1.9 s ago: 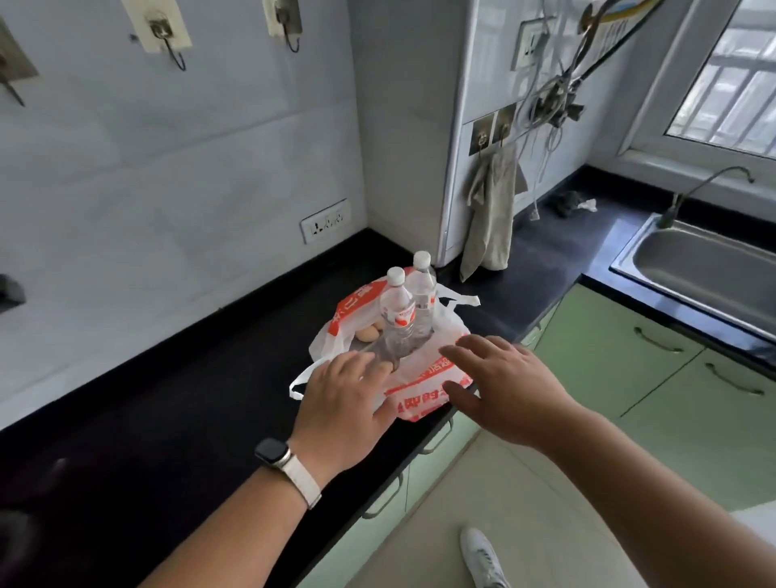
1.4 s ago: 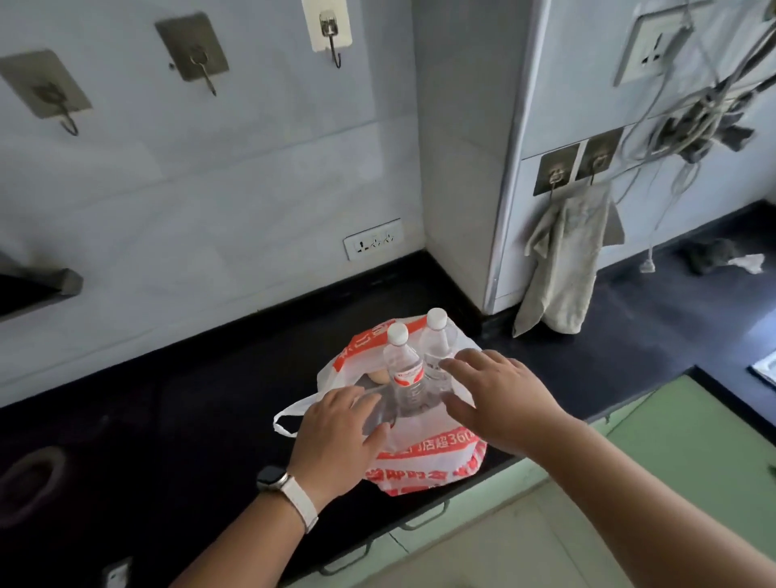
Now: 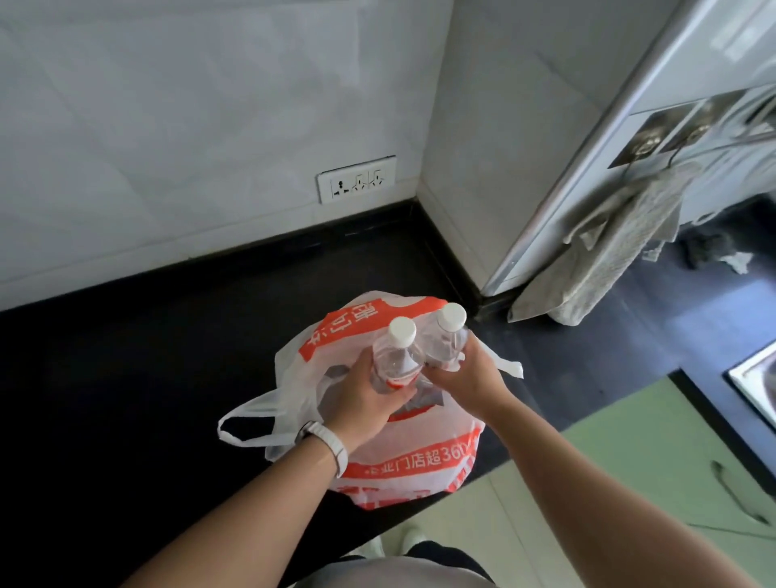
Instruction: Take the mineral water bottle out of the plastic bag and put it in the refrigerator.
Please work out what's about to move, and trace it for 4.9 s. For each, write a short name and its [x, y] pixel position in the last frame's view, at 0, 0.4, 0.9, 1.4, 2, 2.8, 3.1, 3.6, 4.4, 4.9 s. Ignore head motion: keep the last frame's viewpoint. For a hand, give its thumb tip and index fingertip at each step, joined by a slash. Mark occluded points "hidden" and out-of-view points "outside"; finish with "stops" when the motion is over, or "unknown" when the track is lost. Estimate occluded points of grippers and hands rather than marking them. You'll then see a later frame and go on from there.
clear Wahaha water bottle with white cap: [396, 361] [392, 356] [401, 387] [351, 576] outside hidden hidden hidden hidden hidden
clear Wahaha water bottle with white cap: [444, 342] [457, 335] [496, 337] [444, 462] outside hidden hidden hidden hidden hidden
left hand: [424, 378]/[395, 345] [420, 385]/[399, 342] [449, 430]/[416, 381] outside/[367, 577] outside unknown
right hand: [419, 364]/[434, 332] [432, 364]/[460, 324] [491, 389]/[507, 329] [475, 560]/[446, 464] outside unknown

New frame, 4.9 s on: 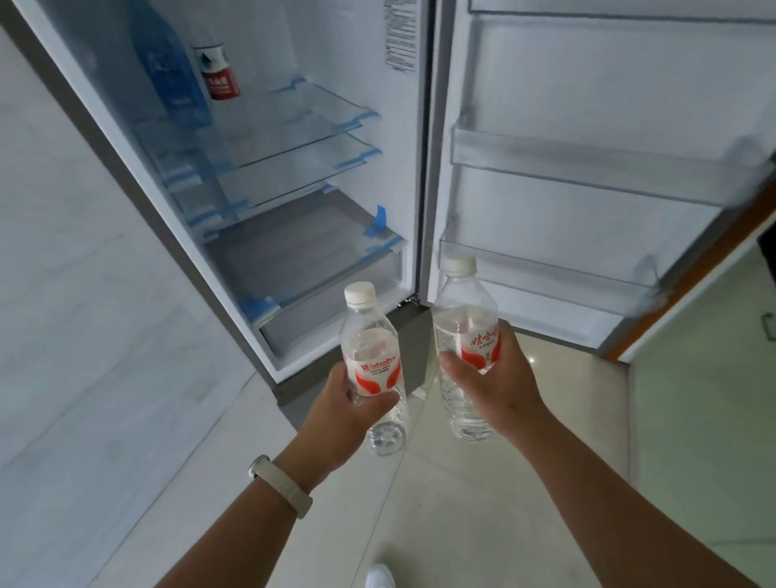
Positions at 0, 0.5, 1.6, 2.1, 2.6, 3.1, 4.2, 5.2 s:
clear Wahaha water bottle with white cap: [373, 367] [276, 262] [197, 90] [200, 76] [198, 81] [178, 72] [179, 63] [179, 63]
clear Wahaha water bottle with white cap: [467, 346] [371, 244] [291, 47] [260, 49] [257, 60] [235, 57] [222, 53] [222, 53]
left hand: [396, 391]/[380, 365] [301, 285]/[286, 265] [231, 111]/[194, 109] [218, 96]/[184, 84] [230, 122]/[194, 105] [212, 111]/[183, 98] [213, 111]/[183, 94] [265, 229]/[244, 230]
right hand: [441, 356]/[467, 328] [360, 261]/[381, 235] [272, 67]/[286, 46] [238, 73]/[260, 46] [251, 106]/[261, 76] [238, 114]/[248, 91] [248, 106]/[249, 84] [283, 215]/[275, 217]

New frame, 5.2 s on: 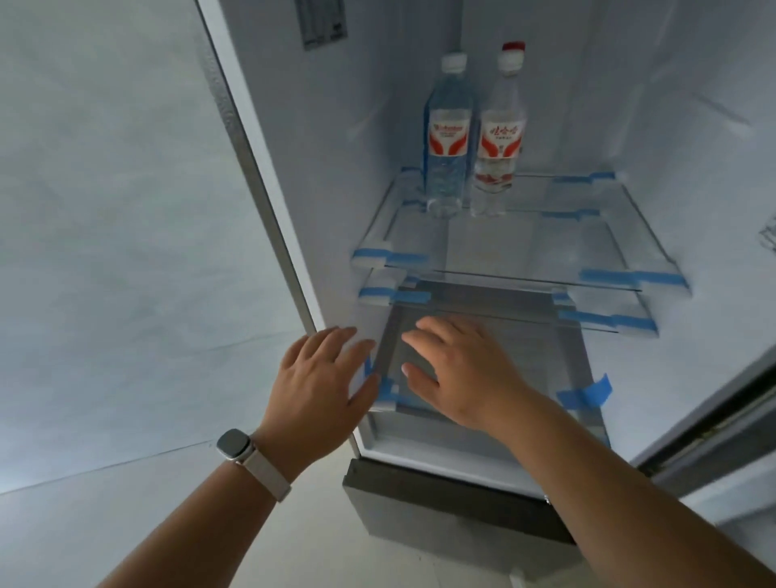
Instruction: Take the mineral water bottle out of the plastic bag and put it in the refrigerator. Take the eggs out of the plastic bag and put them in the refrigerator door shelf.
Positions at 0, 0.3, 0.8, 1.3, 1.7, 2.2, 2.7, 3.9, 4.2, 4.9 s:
left hand: [374, 374]/[367, 349] [277, 403]/[274, 376] outside outside outside unknown
right hand: [409, 367]/[415, 349] [313, 382]/[325, 356] outside/[17, 473] outside outside outside unknown

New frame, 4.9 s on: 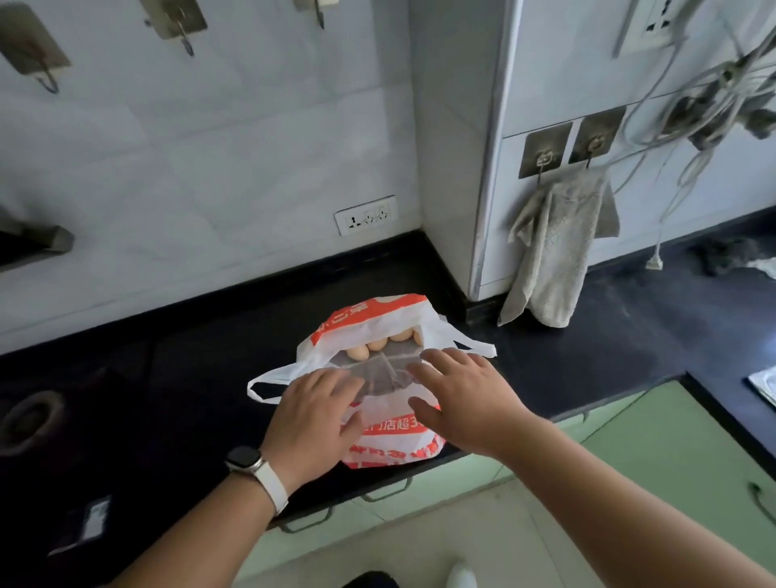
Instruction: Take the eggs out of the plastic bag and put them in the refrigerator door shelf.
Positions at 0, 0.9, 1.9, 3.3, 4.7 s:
brown egg: [358, 353] [358, 353] [359, 354] [325, 352] outside
brown egg: [377, 344] [377, 344] [374, 347] [367, 337] [242, 578]
left hand: [359, 416]/[359, 391] [345, 363]/[346, 340] [365, 362]/[361, 346] [346, 344]/[336, 344] outside
right hand: [410, 397]/[409, 367] [374, 353]/[370, 330] [372, 356]/[365, 340] [350, 343]/[351, 334] outside

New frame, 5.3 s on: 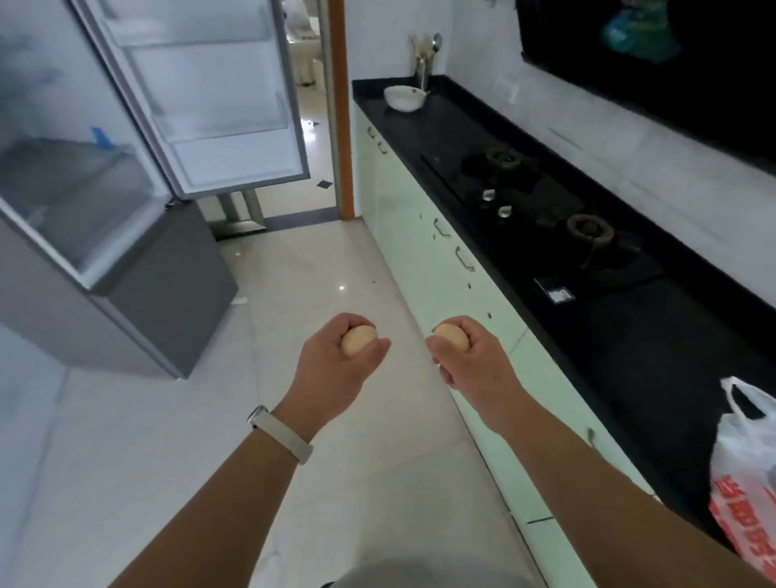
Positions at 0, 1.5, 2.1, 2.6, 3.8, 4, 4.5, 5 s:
brown egg: [359, 341] [175, 181] [141, 143] [85, 116] [164, 93] [173, 94] [199, 115] [202, 126]
brown egg: [451, 337] [243, 169] [205, 130] [148, 100] [200, 88] [204, 94] [216, 115] [220, 125]
left hand: [385, 338]/[374, 333] [192, 171]/[182, 170] [156, 135]/[147, 135] [100, 108]/[90, 105] [172, 87]/[167, 88] [177, 91]/[175, 89] [204, 115]/[200, 114] [204, 125]/[205, 123]
right hand: [427, 339]/[433, 337] [225, 165]/[229, 170] [188, 127]/[192, 130] [131, 96]/[138, 104] [191, 85]/[192, 84] [197, 92]/[198, 90] [210, 113]/[216, 112] [214, 123]/[220, 122]

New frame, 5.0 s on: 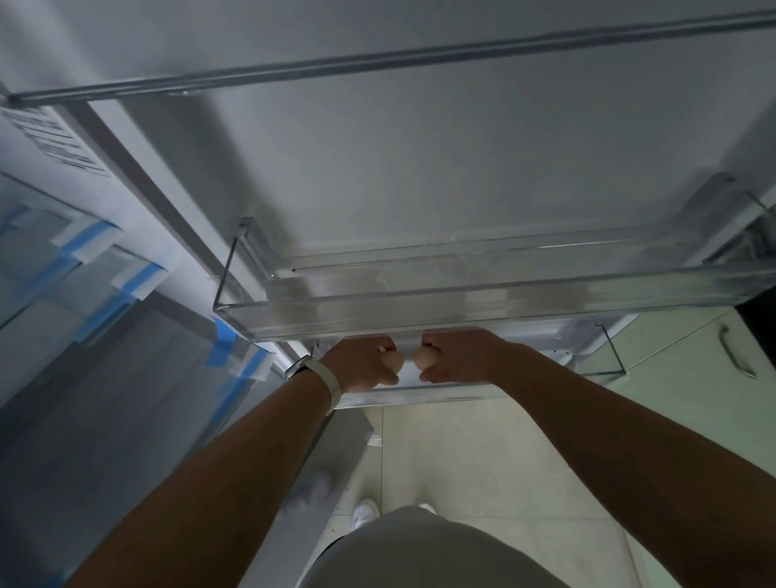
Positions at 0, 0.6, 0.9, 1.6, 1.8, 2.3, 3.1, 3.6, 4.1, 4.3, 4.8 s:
brown egg: [390, 361] [386, 360] [381, 353] [364, 358] [360, 360] [360, 360] hidden hidden hidden hidden hidden
brown egg: [426, 358] [430, 354] [439, 348] [439, 348] [439, 348] [439, 348] hidden hidden hidden hidden hidden
left hand: [397, 377]/[395, 353] [390, 379]/[389, 350] [392, 369]/[386, 343] [407, 413]/[411, 382] [418, 456]/[427, 418] outside unknown
right hand: [419, 375]/[427, 353] [429, 367]/[439, 351] [455, 345]/[459, 325] [466, 423]/[480, 392] [474, 484]/[496, 449] outside unknown

